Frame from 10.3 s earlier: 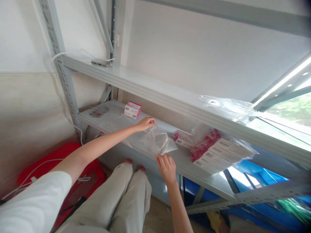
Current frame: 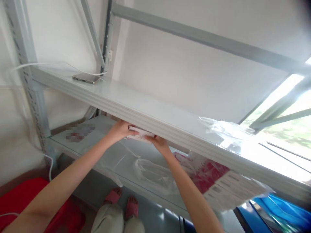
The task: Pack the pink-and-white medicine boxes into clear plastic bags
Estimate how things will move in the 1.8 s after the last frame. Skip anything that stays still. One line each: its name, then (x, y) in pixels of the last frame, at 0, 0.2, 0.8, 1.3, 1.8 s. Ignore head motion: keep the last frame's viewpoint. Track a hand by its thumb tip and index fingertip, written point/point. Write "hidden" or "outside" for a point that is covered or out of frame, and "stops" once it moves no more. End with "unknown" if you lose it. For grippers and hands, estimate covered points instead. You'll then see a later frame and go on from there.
pink-and-white medicine box: (140, 133) (159, 156) (168, 174) (161, 167) (161, 170)
left hand: (137, 133)/(135, 127) (153, 151)/(145, 147) (157, 174)/(159, 166) (151, 170)/(155, 162) (146, 169)/(144, 173)

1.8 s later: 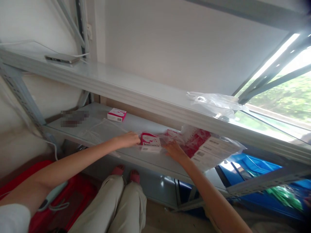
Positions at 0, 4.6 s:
left hand: (137, 143)/(135, 146) (150, 138)/(153, 140)

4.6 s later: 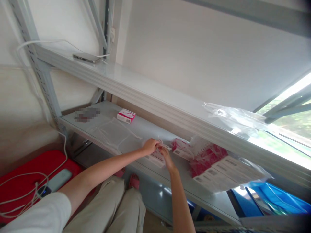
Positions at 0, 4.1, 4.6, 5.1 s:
pink-and-white medicine box: (157, 156) hidden (183, 143) (183, 143)
clear plastic zip bag: (157, 154) hidden (184, 142) (184, 142)
clear plastic zip bag: (116, 135) (116, 135) (117, 133) (126, 143)

